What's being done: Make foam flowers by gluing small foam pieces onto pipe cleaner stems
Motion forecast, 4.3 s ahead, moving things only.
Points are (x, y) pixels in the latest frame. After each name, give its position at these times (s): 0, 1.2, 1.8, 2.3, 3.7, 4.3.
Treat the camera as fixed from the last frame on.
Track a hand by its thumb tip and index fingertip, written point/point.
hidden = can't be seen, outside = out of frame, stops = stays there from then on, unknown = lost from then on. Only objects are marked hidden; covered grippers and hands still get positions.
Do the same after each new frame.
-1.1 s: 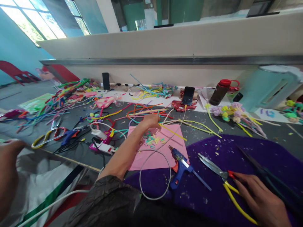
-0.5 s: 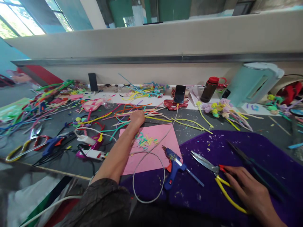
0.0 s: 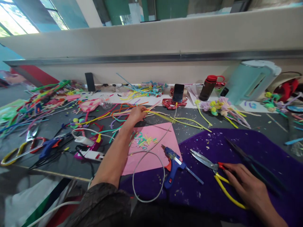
yellow pipe cleaner: (159, 114) (142, 123) (130, 129) (95, 124) (178, 140) (191, 149)
grey charging cable: (148, 151) (148, 151) (148, 151) (139, 141) (130, 146) (121, 139)
left hand: (146, 113)/(146, 112) (145, 134)/(149, 136) (136, 135)/(144, 138) (119, 150)/(132, 154) (161, 163)/(162, 172) (160, 163)/(166, 163)
right hand: (226, 174)/(223, 166) (203, 154)/(199, 152) (163, 138)/(161, 137) (157, 122)/(158, 122) (150, 141)/(155, 142) (138, 132)/(140, 134)

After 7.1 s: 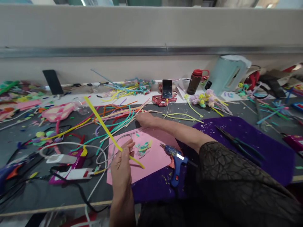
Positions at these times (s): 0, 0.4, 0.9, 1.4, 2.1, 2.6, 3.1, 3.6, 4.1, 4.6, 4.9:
yellow pipe cleaner: (109, 134) (112, 137) (112, 136) (115, 137) (120, 138) (123, 138) (119, 141) (156, 177) (165, 188) (158, 215) (141, 212)
left hand: (127, 150)/(132, 144) (129, 151)/(133, 144) (129, 150)/(135, 146) (130, 150)/(136, 146) (132, 152)/(138, 148) (132, 152)/(139, 149) (131, 153)/(139, 151) (163, 185)/(170, 193) (169, 195)/(175, 198) (165, 187)/(167, 188) (145, 190)/(146, 194)
right hand: (140, 123)/(138, 122) (151, 116)/(148, 117) (141, 121)/(140, 123) (145, 144)/(141, 143) (140, 112)/(142, 110) (143, 110)/(144, 113) (148, 139)/(143, 142) (153, 156)/(151, 158) (163, 157)/(163, 160) (157, 180)/(157, 184) (164, 148)/(163, 149)

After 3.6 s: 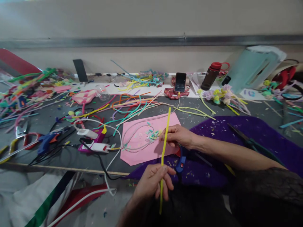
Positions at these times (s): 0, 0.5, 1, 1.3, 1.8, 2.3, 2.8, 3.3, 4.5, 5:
yellow pipe cleaner: (163, 158) (170, 169) (162, 188) (147, 183) (146, 172) (160, 162) (167, 155) (179, 148) (161, 158) (154, 154)
pink sheet: (150, 138) (150, 138) (150, 138) (150, 138) (151, 137) (150, 138) (154, 134) (163, 131) (180, 129) (178, 127)
purple cloth: (215, 154) (215, 154) (215, 154) (215, 154) (215, 154) (215, 154) (215, 154) (215, 154) (224, 160) (221, 163)
left hand: (168, 166)/(174, 174) (173, 176)/(178, 180) (170, 168)/(171, 170) (152, 167)/(153, 171) (150, 168)/(149, 167) (160, 167)/(160, 165) (165, 160)/(167, 156) (180, 148)/(181, 149) (168, 159)/(166, 154) (159, 154)/(157, 156)
right hand: (162, 139)/(160, 141) (172, 141)/(171, 145) (164, 159)/(163, 164) (172, 136)/(171, 137) (177, 120)/(179, 119) (176, 122)/(178, 122) (180, 122)/(181, 121) (191, 120)/(191, 121) (206, 120)/(207, 119) (193, 129)/(192, 127)

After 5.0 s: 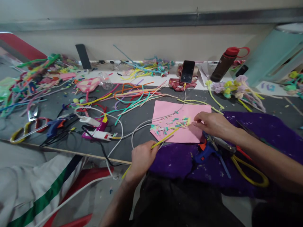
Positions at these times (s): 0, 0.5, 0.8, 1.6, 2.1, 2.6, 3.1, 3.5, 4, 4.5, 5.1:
yellow pipe cleaner: (154, 146) (155, 145) (151, 142) (137, 130) (136, 134) (128, 134) (128, 134) (129, 134) (120, 152) (135, 169) (131, 137)
grey charging cable: (146, 124) (146, 124) (146, 124) (135, 115) (136, 116) (136, 117) (135, 116) (134, 116) (141, 115) stops
purple cloth: (223, 161) (224, 163) (212, 159) (212, 159) (212, 159) (212, 159) (212, 159) (212, 159) (212, 159) (221, 165) (220, 169)
pile of small foam pieces: (173, 125) (173, 125) (177, 122) (182, 119) (175, 118) (174, 121) (173, 124) (172, 127) (173, 122) (178, 120) (178, 120)
left hand: (159, 147)/(157, 148) (158, 144)/(156, 144) (154, 141)/(152, 143) (138, 132)/(135, 133) (138, 133)/(136, 135) (132, 131)/(131, 135) (133, 131)/(132, 134) (134, 131)/(132, 133) (129, 147)/(129, 146) (142, 166)/(140, 162) (135, 138)/(131, 138)
right hand: (196, 124)/(196, 122) (179, 139)/(181, 138) (167, 137)/(166, 134) (166, 129)/(165, 129) (173, 130)/(172, 131) (151, 117)/(150, 119) (144, 114)/(143, 113) (151, 115)/(150, 113) (177, 128)/(178, 127) (167, 139)/(166, 139) (168, 135)/(169, 135)

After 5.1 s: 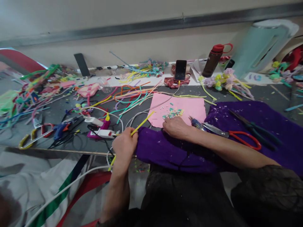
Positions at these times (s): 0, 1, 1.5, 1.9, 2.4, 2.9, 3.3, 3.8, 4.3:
yellow pipe cleaner: (133, 132) (132, 133) (132, 133) (133, 123) (143, 105) (138, 113) (138, 115) (145, 108) (150, 114)
purple cloth: (213, 148) (213, 146) (211, 146) (210, 147) (210, 143) (207, 145) (204, 145) (206, 145) (209, 144)
left hand: (136, 133)/(133, 133) (136, 131)/(134, 132) (135, 131)/(134, 132) (135, 122)/(133, 123) (143, 108)/(143, 108) (140, 115)/(139, 115) (140, 117)/(138, 117) (145, 110)/(145, 111) (153, 115)/(152, 114)
right hand: (167, 127)/(167, 127) (159, 127)/(160, 126) (154, 124)/(154, 125) (158, 120)/(159, 120) (159, 118)/(159, 119) (163, 112)/(164, 112) (163, 111)/(164, 111) (156, 121)/(156, 122) (158, 121)/(157, 121)

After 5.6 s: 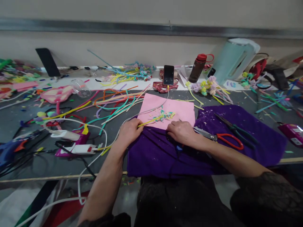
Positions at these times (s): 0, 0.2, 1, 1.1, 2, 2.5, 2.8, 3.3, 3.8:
yellow pipe cleaner: (141, 125) (140, 124) (140, 124) (140, 125) (163, 139) (178, 138) (165, 138) (168, 140) (169, 142)
scissors with red and yellow handles: (216, 137) (216, 137) (216, 137) (216, 137) (216, 137) (216, 137) (216, 137) (213, 138) (230, 138)
purple cloth: (201, 148) (200, 147) (202, 149) (203, 148) (210, 136) stops
left hand: (143, 126)/(142, 127) (142, 125)/(141, 125) (142, 124)/(141, 126) (142, 125)/(141, 127) (179, 125)/(181, 133) (184, 116)/(181, 119) (177, 115)/(173, 119) (177, 116)/(174, 120) (179, 118)/(175, 122)
right hand: (169, 132)/(171, 130) (164, 133)/(166, 128) (162, 128)/(162, 128) (162, 132)/(163, 130) (181, 110)/(177, 112) (188, 108)/(185, 110) (203, 127)/(200, 129) (224, 146)/(219, 135) (244, 147)/(235, 128)

